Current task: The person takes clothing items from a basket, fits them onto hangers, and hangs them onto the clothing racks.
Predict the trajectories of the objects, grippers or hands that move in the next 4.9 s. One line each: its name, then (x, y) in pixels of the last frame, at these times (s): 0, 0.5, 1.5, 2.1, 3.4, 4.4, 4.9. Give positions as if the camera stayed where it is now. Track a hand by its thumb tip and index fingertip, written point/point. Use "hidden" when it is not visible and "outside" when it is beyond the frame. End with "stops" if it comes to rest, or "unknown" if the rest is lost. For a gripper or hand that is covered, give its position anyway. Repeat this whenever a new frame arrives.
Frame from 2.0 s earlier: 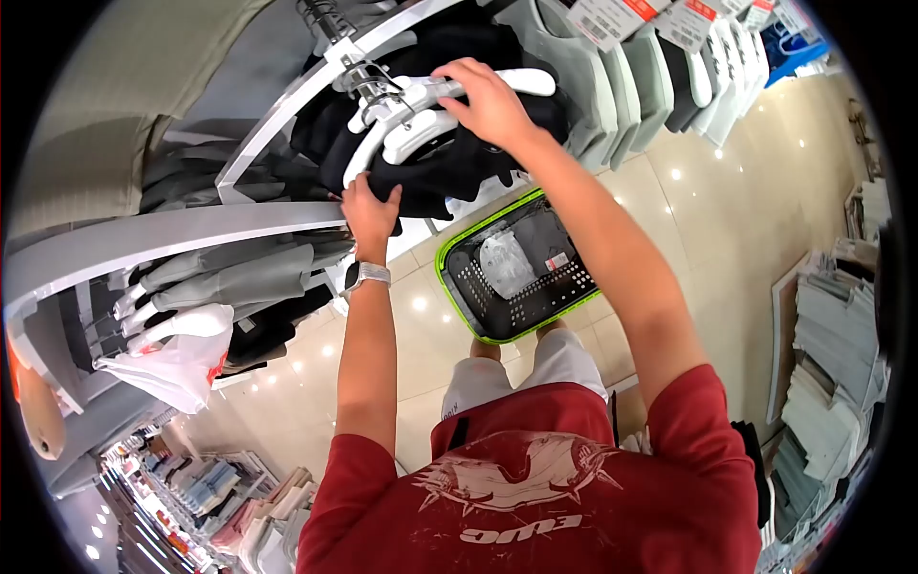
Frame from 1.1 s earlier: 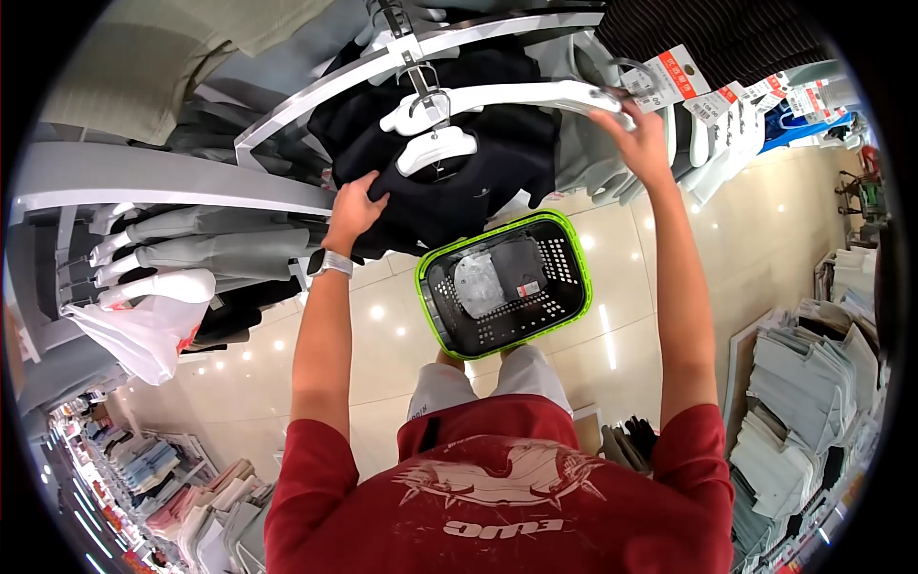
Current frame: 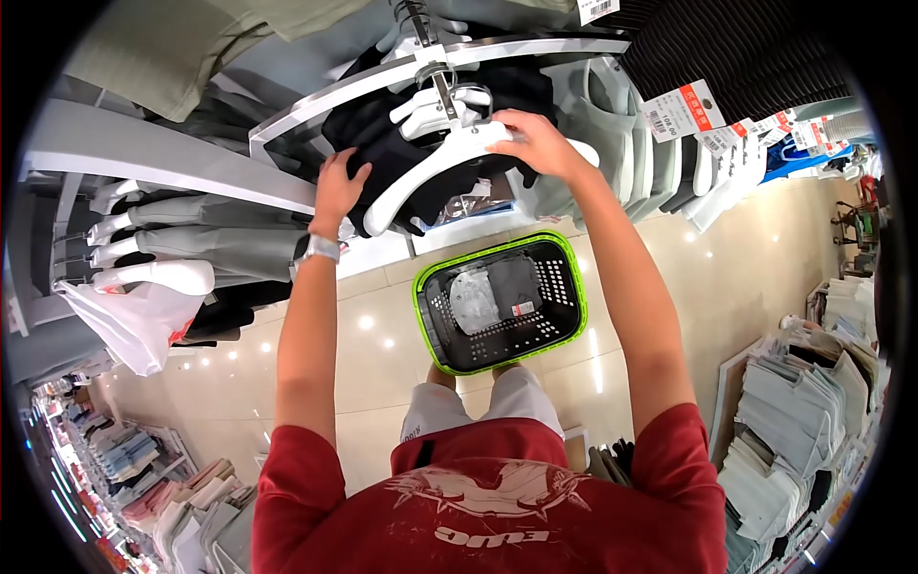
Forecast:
white plastic hanger: (478, 139) (458, 148) (465, 151) (457, 143) hidden (451, 138) (451, 138)
gray polo shirt: (514, 286) (514, 286) (514, 286) (514, 286) (521, 280) (520, 390) (539, 368)
left hand: (368, 164)/(356, 150) (417, 205)/(399, 189) (416, 185)/(407, 178) (417, 190)/(400, 166) (485, 331)/(487, 328) (494, 440)/(513, 445) (447, 401)/(467, 391)
right hand: (494, 148)/(494, 128) (474, 142)/(464, 112) (458, 139)/(463, 131) (493, 136)/(497, 125) (506, 296)/(508, 293) (531, 349)/(514, 345) (570, 351)/(551, 348)

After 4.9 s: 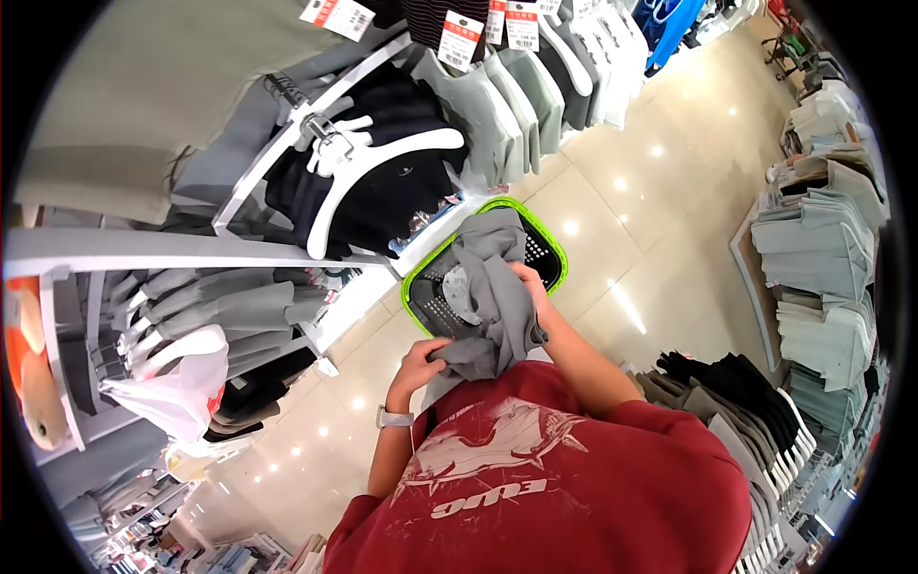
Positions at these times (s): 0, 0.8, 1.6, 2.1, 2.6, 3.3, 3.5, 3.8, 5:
gray polo shirt: (491, 294) (433, 329) (459, 362) (455, 396) (460, 480) (432, 423) (444, 412) (491, 382) (728, 206)
left hand: (443, 365)/(456, 350) (421, 330)/(422, 323) (447, 372)/(436, 378) (409, 376)/(412, 383) (468, 418)/(455, 401) (512, 411)/(505, 408) (525, 419)/(514, 415) (541, 391)/(535, 388) (694, 233)/(701, 232)
right hand: (506, 266)/(490, 272) (450, 347)/(459, 344) (508, 354)/(503, 343) (519, 376)/(519, 366) (527, 425)/(528, 415) (500, 393)/(514, 411) (521, 391)/(516, 408) (540, 362)/(548, 385) (705, 229)/(704, 230)

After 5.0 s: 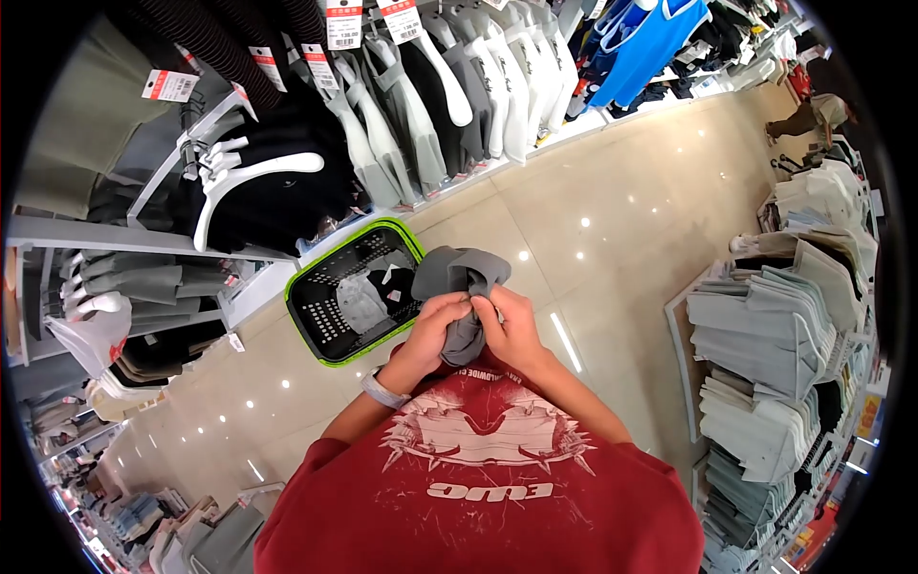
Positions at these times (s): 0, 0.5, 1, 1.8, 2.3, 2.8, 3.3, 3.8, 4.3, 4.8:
gray polo shirt: (462, 284) (465, 203) (464, 145) (522, 104) (519, 102) (510, 108) (514, 101) (520, 98) (514, 114) (524, 105)
left hand: (467, 303)/(480, 304) (493, 209)/(501, 210) (507, 136)/(517, 139) (536, 115)/(548, 121) (544, 97)/(547, 110) (533, 110)/(541, 110) (539, 99)/(551, 107) (538, 99)/(547, 106) (543, 114)/(542, 113) (551, 114)/(543, 121)
right hand: (474, 302)/(478, 303) (510, 202)/(508, 213) (521, 130)/(512, 142) (541, 105)/(542, 113) (541, 100)/(551, 109) (542, 99)/(554, 108) (541, 98)/(549, 108) (545, 92)/(557, 106) (533, 116)/(557, 129) (546, 106)/(560, 124)

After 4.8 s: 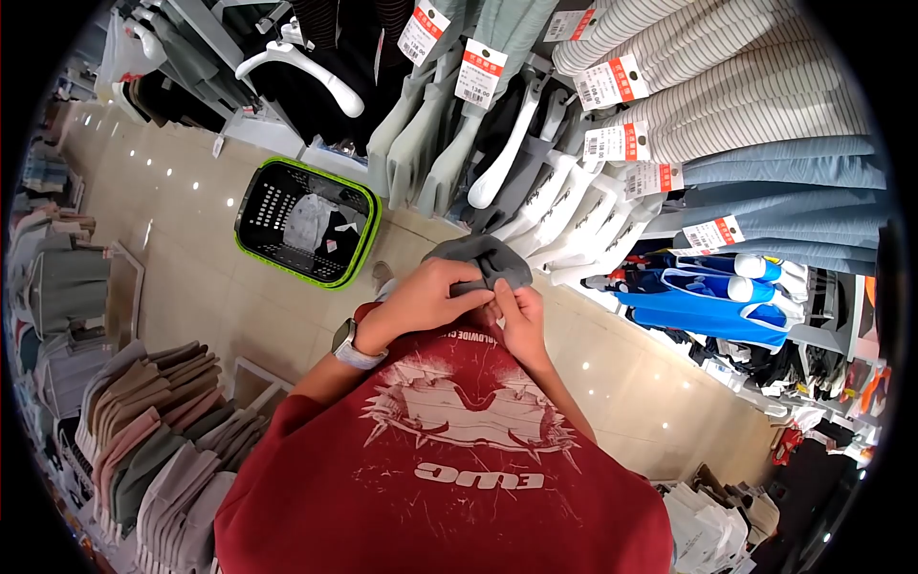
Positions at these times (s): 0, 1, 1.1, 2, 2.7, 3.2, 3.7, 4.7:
gray polo shirt: (482, 261) (486, 264) (486, 270) (472, 263) (485, 271) (480, 274) (466, 276) (461, 278)
left hand: (486, 296)/(475, 292) (479, 291)/(483, 298) (454, 270)/(463, 259) (475, 291)/(455, 292) (473, 280)/(484, 288) (474, 285)/(483, 278) (471, 352)/(451, 345) (435, 280)/(418, 282)
right hand: (500, 282)/(493, 307) (497, 286)/(495, 299) (532, 276)/(523, 291) (490, 283)/(486, 305) (489, 296)/(483, 302) (491, 301)/(488, 301) (513, 278)/(494, 270) (483, 246)/(478, 241)

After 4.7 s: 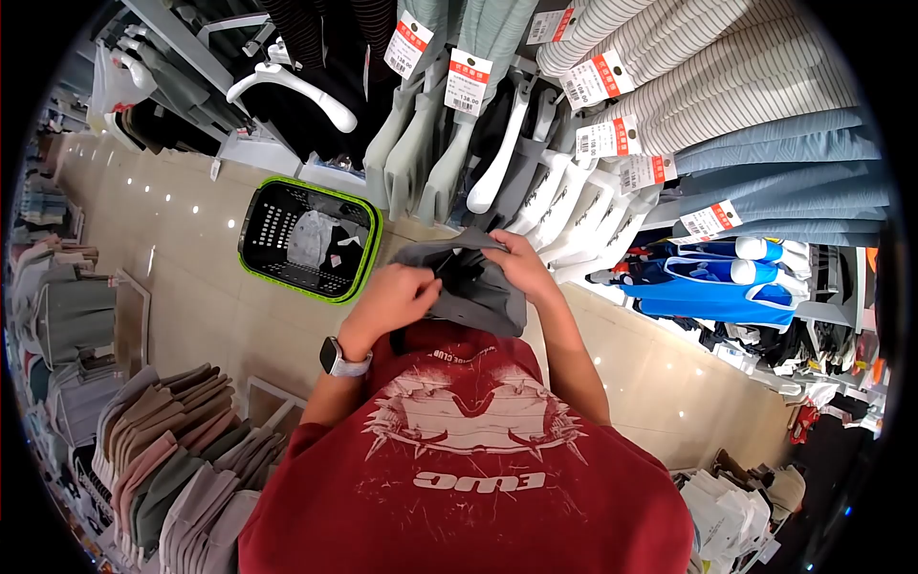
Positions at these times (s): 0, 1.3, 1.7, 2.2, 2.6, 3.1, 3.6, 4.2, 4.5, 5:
gray polo shirt: (466, 284) (407, 263) (412, 255) (425, 232) (439, 252) (414, 273) (421, 277) (439, 275) (462, 272) (417, 269)
white plastic hanger: (506, 146) (514, 148) (538, 184) (548, 290) (551, 275) (488, 286) (475, 289) (467, 295) (453, 290) (408, 243)
left hand: (441, 288)/(424, 291) (394, 265)/(375, 275) (385, 241)/(374, 244) (397, 220)/(392, 219) (411, 239)/(408, 236) (453, 272)/(444, 271) (452, 311)/(439, 274) (450, 320)/(445, 286) (435, 314)/(433, 278) (395, 267)/(383, 250)
right hand: (485, 251)/(479, 246) (514, 114)/(524, 121) (527, 192)/(534, 197) (546, 306)/(552, 295) (542, 294)/(549, 279) (473, 302)/(473, 276) (469, 312)/(476, 290) (498, 304)/(488, 280) (517, 287)/(507, 272) (528, 286)/(529, 279)

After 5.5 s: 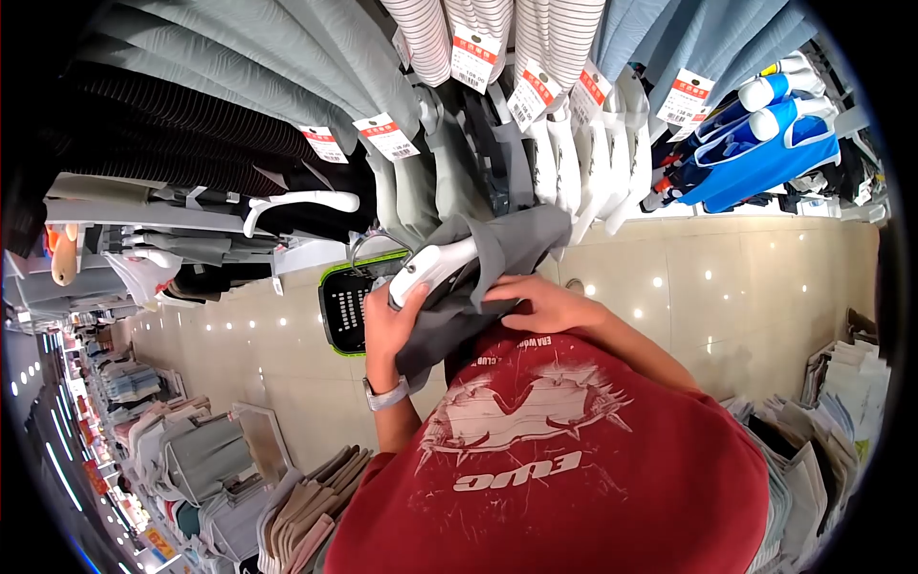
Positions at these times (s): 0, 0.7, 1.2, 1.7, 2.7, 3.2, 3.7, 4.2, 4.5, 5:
gray polo shirt: (478, 280) (485, 266) (480, 278) (504, 266) (481, 262) (494, 262) (494, 263) (503, 267) (508, 269) (516, 276)
white plastic hanger: (427, 267) (433, 266) (456, 275) (464, 262) (461, 245) (479, 249) (480, 249) (488, 252) (493, 255) (501, 258)
left hand: (423, 289)/(413, 283) (438, 282)/(429, 272) (445, 325)/(466, 285) (483, 311)/(475, 296) (462, 299)/(449, 271) (479, 305)/(471, 289) (481, 306)/(472, 291) (486, 309)/(483, 297) (492, 311)/(488, 300) (495, 316)/(493, 303)
right hand: (511, 317)/(491, 300) (489, 312)/(474, 289) (468, 300)/(464, 308) (451, 297)/(449, 298) (500, 278)/(504, 277) (488, 293)/(488, 291) (504, 295)/(499, 294) (495, 302)/(495, 301) (498, 305)/(499, 300) (500, 314)/(501, 307)

